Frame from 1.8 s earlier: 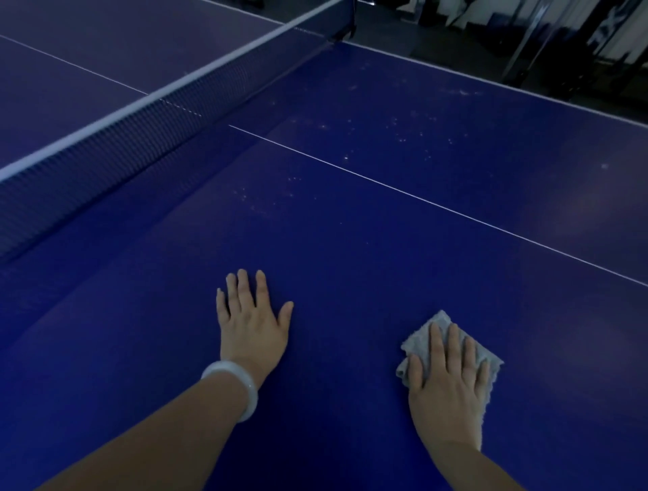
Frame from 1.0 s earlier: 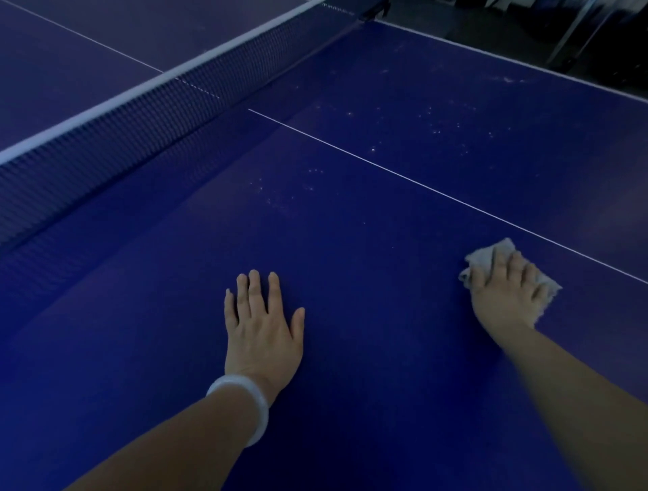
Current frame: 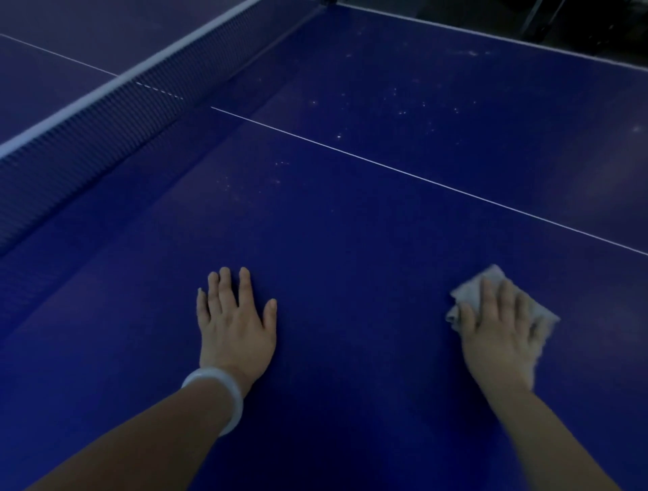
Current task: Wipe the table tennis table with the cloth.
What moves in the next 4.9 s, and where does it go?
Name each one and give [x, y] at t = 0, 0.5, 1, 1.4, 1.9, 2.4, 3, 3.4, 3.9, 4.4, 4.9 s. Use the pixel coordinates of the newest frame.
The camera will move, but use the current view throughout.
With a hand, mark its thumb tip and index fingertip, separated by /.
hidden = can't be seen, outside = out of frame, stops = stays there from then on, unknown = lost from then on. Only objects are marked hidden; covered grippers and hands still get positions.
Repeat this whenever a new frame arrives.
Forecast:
gray cleaning cloth: [502, 311] [348, 301] [341, 296] [367, 249] [335, 204] [317, 186] [232, 184] [231, 233] [246, 256] [243, 256] [255, 175]
left hand: [270, 298]/[238, 267] [265, 300]/[238, 265] [166, 227]/[146, 203] [165, 229]/[148, 205] [162, 227]/[147, 203] [165, 226]/[151, 206] [164, 225]/[149, 203] [164, 226]/[147, 203] [163, 228]/[148, 205] [73, 254]/[70, 233] [71, 255]/[69, 232]
right hand: [473, 307]/[497, 281] [316, 297]/[347, 270] [312, 292]/[345, 267] [339, 238]/[372, 224] [313, 207]/[331, 184] [298, 190]/[309, 168] [211, 194]/[219, 171] [208, 247]/[222, 217] [215, 261]/[250, 234] [214, 261]/[249, 233] [230, 173]/[254, 159]

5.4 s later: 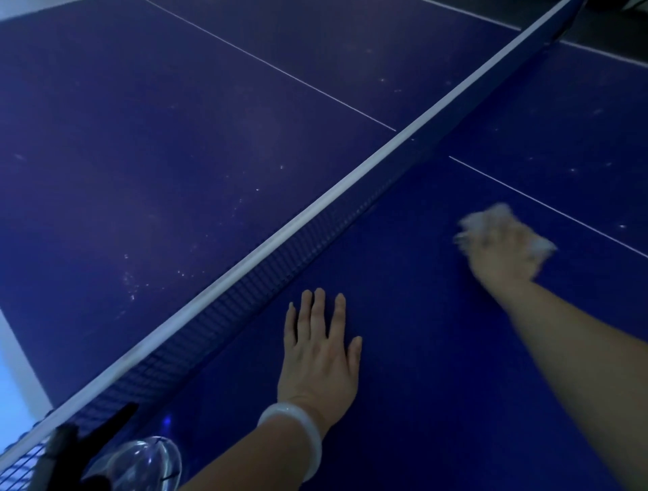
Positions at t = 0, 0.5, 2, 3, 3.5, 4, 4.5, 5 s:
gray cleaning cloth: [503, 239] [546, 363] [528, 490] outside outside outside hidden hidden
left hand: [356, 334]/[337, 293] [356, 336]/[335, 294] outside/[267, 430] outside/[288, 432] outside outside outside outside
right hand: [474, 232]/[494, 217] [513, 368]/[533, 331] [484, 471]/[517, 434] outside outside outside unknown

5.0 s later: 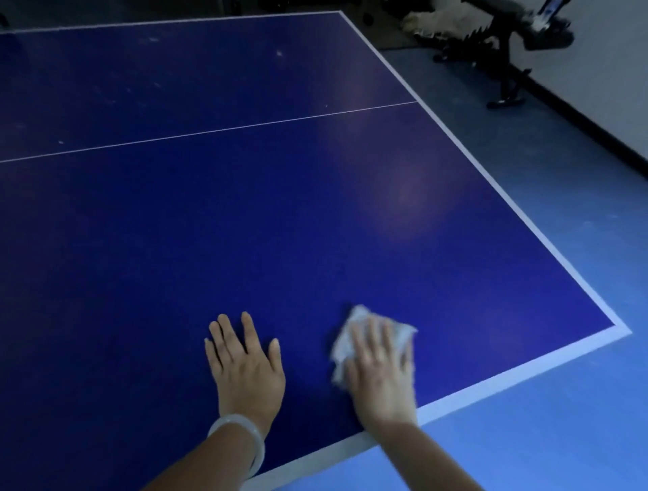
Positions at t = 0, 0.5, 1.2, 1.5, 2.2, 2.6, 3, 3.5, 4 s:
gray cleaning cloth: [372, 346] [459, 334] [493, 322] [568, 311] [596, 298] [644, 250] [622, 160] [545, 88] [468, 57]
left hand: [272, 342]/[241, 322] [276, 341]/[241, 320] [433, 311]/[420, 282] [487, 307]/[461, 273] [535, 310]/[497, 284] [599, 258]/[567, 238] [566, 163]/[539, 154] [514, 99]/[492, 95] [456, 91]/[439, 96]
right hand: [353, 358]/[358, 324] [436, 337]/[446, 313] [478, 334]/[472, 310] [559, 305]/[542, 295] [605, 294]/[595, 295] outside/[642, 249] [630, 156]/[622, 158] [551, 85]/[547, 89] [471, 52]/[467, 59]

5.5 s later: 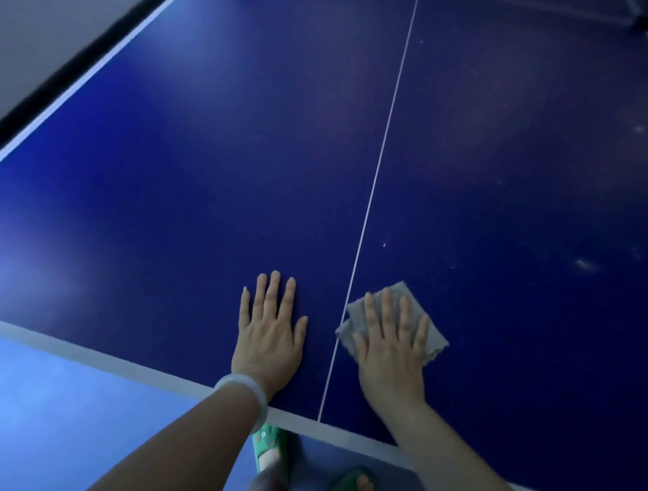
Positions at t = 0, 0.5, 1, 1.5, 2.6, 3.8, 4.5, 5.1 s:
gray cleaning cloth: [392, 326] [393, 244] [384, 280] [400, 380] [491, 382] [424, 269] [492, 315] [454, 392]
left hand: [301, 315]/[287, 279] [300, 314]/[287, 279] [299, 313]/[287, 278] [298, 315]/[287, 280] [377, 319]/[342, 284] stops
right hand: [362, 334]/[375, 298] [366, 246]/[380, 221] [355, 277]/[378, 250] [371, 367]/[404, 341] [460, 387]/[473, 350] [399, 274]/[405, 243] [468, 314]/[484, 284] [425, 398]/[435, 353]

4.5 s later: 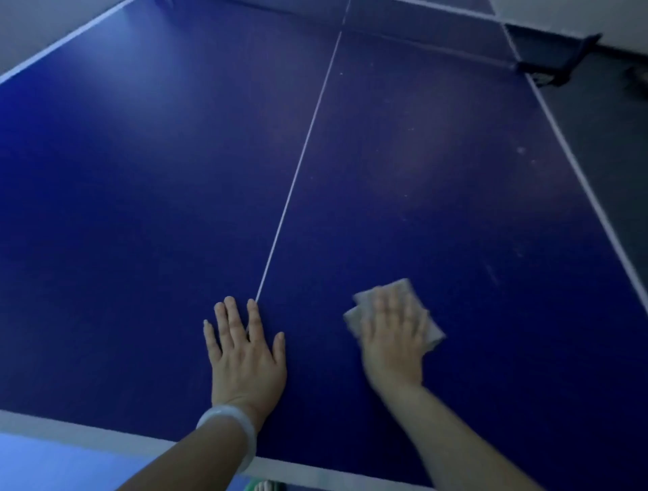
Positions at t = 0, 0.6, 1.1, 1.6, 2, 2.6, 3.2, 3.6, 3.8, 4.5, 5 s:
gray cleaning cloth: [394, 318] [356, 398] [394, 423] [528, 441] [647, 471] [550, 383] [493, 326] [505, 311] [478, 272] [559, 311] [579, 388]
left hand: [278, 332]/[245, 299] [278, 332]/[246, 302] [278, 333]/[246, 302] [410, 350]/[389, 314] [444, 364]/[409, 324] stops
right hand: [372, 319]/[387, 289] [327, 408]/[339, 361] [364, 438]/[372, 389] [500, 447]/[504, 404] [597, 449]/[639, 417] [523, 393]/[527, 355] [477, 340]/[465, 306] [484, 315]/[488, 286] [467, 278]/[460, 250] [538, 314]/[542, 285] [556, 400]/[551, 363]

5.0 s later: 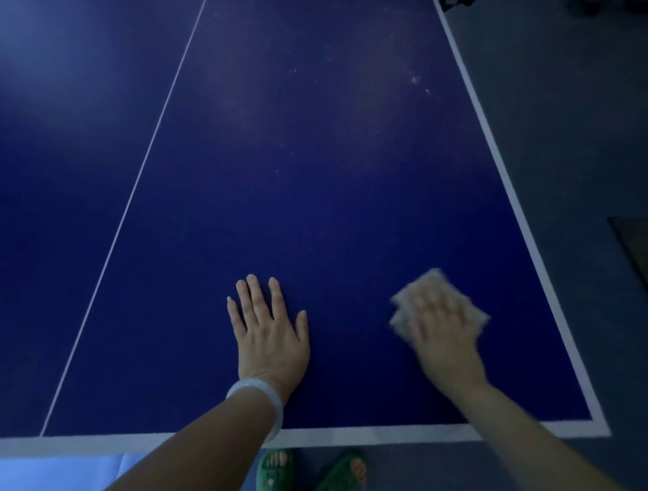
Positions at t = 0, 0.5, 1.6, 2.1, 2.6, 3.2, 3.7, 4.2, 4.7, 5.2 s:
gray cleaning cloth: [438, 311] [444, 380] [543, 349] [483, 298] [440, 289] [503, 319] [529, 289] [517, 240] [496, 244] [484, 217]
left hand: [300, 310]/[267, 279] [301, 311]/[267, 280] [414, 341]/[370, 319] [411, 342]/[369, 324] [410, 340]/[368, 320] [411, 340]/[370, 319] [400, 329]/[364, 319] [468, 265]/[426, 261] stops
right hand: [419, 326]/[416, 292] [417, 387]/[426, 348] [535, 365]/[509, 331] [476, 318]/[453, 288] [434, 315]/[411, 286] [506, 349]/[473, 322] [526, 313]/[499, 286] [518, 260]/[489, 241] [497, 266]/[470, 245] [482, 233]/[458, 214]

